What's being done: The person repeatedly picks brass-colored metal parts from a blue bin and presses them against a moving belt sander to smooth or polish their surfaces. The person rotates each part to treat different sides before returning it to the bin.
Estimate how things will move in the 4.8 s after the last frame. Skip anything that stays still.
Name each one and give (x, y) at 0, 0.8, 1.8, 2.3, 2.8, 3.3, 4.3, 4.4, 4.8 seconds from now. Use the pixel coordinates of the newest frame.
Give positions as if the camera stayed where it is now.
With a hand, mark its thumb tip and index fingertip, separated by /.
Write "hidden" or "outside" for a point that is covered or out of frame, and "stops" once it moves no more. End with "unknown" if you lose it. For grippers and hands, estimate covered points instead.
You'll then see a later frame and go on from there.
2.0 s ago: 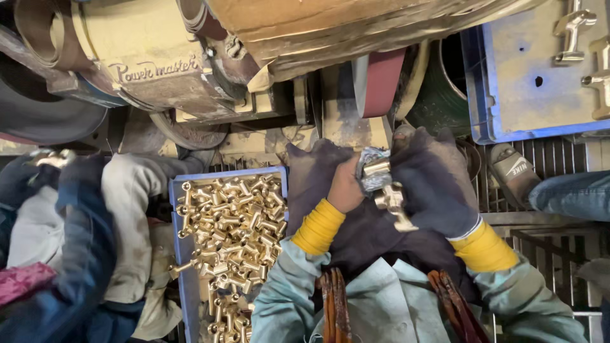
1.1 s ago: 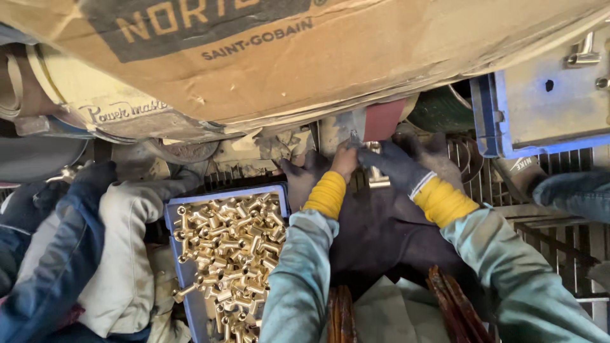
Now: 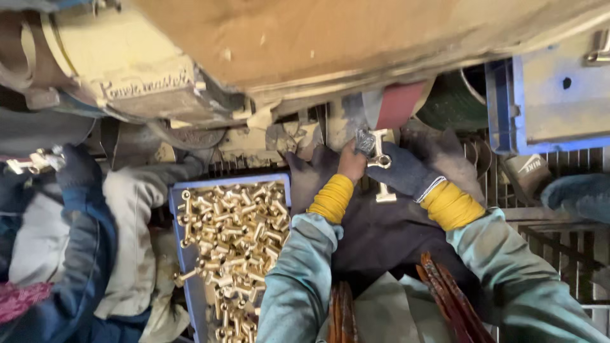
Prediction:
brass faucet body: (382, 163) (436, 196) (423, 107) (419, 125) (431, 186) (448, 180) (419, 107) (421, 115) (419, 129)
left hand: (367, 144)/(369, 129) (385, 197)/(385, 169) (387, 142)/(391, 134) (380, 140)/(382, 135) (374, 188)/(374, 155) (397, 210)/(382, 170) (389, 140)/(393, 139) (387, 140)/(391, 140) (384, 139)/(385, 138)
right hand: (370, 170)/(372, 155) (419, 223)/(426, 193) (418, 108)/(407, 106) (409, 130)/(401, 131) (420, 184)/(429, 161) (469, 165)/(450, 151) (416, 108)/(406, 108) (421, 113)/(410, 112) (394, 141)/(409, 127)

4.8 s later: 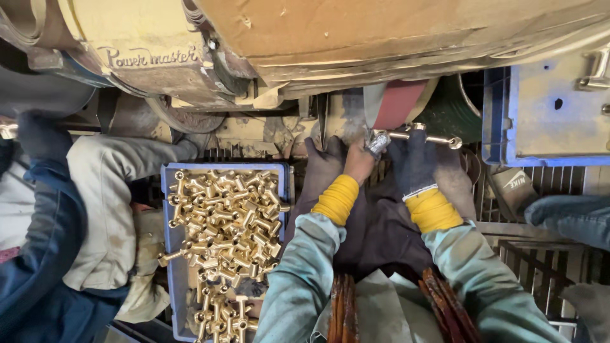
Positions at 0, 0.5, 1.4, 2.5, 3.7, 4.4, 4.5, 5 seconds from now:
brass faucet body: (416, 134) (416, 170) (426, 134) (415, 133) (428, 182) (419, 112) (417, 113) (414, 134)
left hand: (381, 140)/(382, 140) (374, 196)/(383, 170) (385, 163)/(383, 146) (378, 139)/(380, 134) (383, 197)/(380, 165) (385, 141)/(390, 138) (384, 142)/(389, 138) (378, 140)/(381, 133)
right hand: (391, 143)/(407, 131) (426, 172)/(417, 158) (421, 136)/(421, 122) (400, 139)/(402, 128) (440, 177)/(430, 155) (407, 107)/(398, 105) (410, 111)/(398, 109) (391, 144)/(400, 136)

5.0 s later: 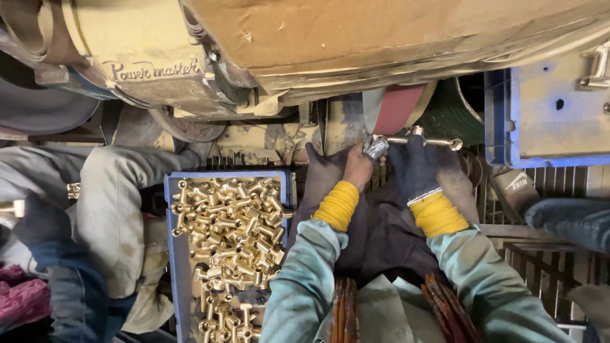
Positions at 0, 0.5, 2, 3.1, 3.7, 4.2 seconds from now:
brass faucet body: (416, 138) (419, 172) hidden hidden hidden hidden
brass faucet body: (607, 108) hidden hidden outside (427, 213) (388, 169)
left hand: (380, 144)/(383, 138) (365, 184)/(374, 156) (275, 192)/(285, 193) (318, 162)/(332, 162) (382, 182)/(383, 159) (376, 147)/(377, 133)
right hand: (393, 149)/(402, 141) (396, 191)/(400, 176) (398, 202)/(401, 179) (597, 103)/outside (408, 214)/(425, 182) (372, 180)/(387, 146)

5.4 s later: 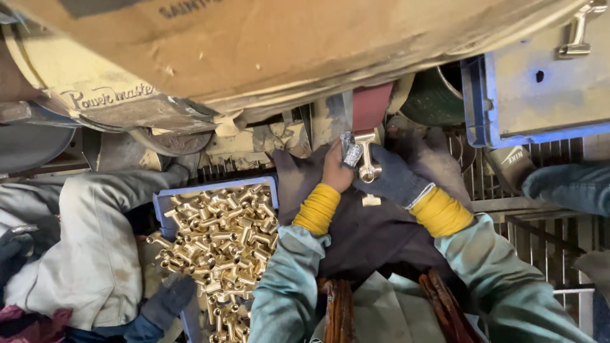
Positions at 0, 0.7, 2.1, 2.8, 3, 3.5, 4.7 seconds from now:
brass faucet body: (369, 170) (367, 163) (367, 145) (368, 170) (366, 143) (384, 163) (371, 164)
right hand: (356, 183)/(360, 153) (356, 178)/(357, 151) (355, 151)/(347, 142) (357, 178)/(358, 156) (354, 152)/(348, 147) (370, 173)/(380, 142) (360, 178)/(366, 149)

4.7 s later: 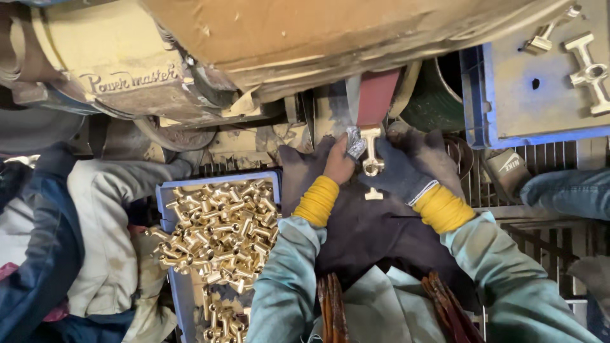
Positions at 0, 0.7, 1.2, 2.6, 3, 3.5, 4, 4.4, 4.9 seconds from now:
brass faucet body: (372, 165) (371, 168) (364, 151) (371, 161) (369, 144) (371, 169) (366, 143) (374, 168) (417, 191)
left hand: (362, 145)/(361, 132) (358, 145)/(359, 134) (350, 147)/(355, 139) (360, 145)/(362, 132) (354, 141)/(361, 135) (357, 150)/(357, 136) (351, 142)/(358, 135) (358, 153)/(356, 138) (369, 189)/(369, 162)
right hand: (361, 177)/(368, 149) (359, 175)/(364, 150) (354, 158)/(354, 144) (358, 174)/(362, 150) (359, 150)/(353, 149) (357, 178)/(357, 160) (356, 153)/(350, 145) (368, 183)/(365, 167) (410, 191)/(411, 168)

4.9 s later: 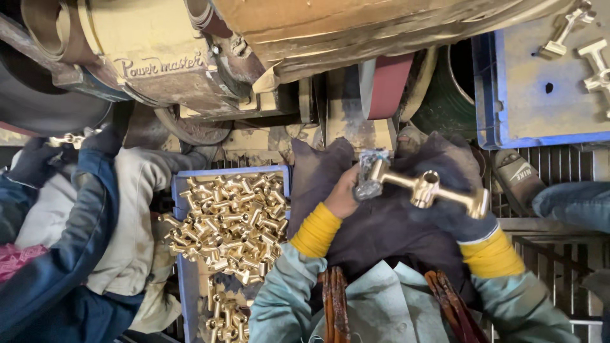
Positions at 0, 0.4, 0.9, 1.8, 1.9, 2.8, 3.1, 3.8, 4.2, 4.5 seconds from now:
brass faucet body: (426, 189) (421, 120) (417, 102) (411, 125) (418, 143) (427, 144) (417, 107) (410, 120) (410, 124) (416, 163)
left hand: (378, 187)/(380, 161) (384, 153)/(383, 136) (387, 143)/(389, 138) (373, 143)/(376, 139) (369, 163)/(373, 139) (386, 168)/(382, 142) (385, 143)/(387, 138) (376, 140)/(382, 136) (374, 143)/(380, 138) (383, 197)/(380, 165)
right hand: (419, 185)/(421, 162) (417, 126)/(414, 113) (406, 101)/(396, 98) (390, 139)/(394, 131) (397, 158)/(403, 140) (421, 144)/(418, 129) (410, 109)/(410, 100) (411, 120)/(406, 118) (391, 136)/(397, 134) (424, 155)/(411, 141)

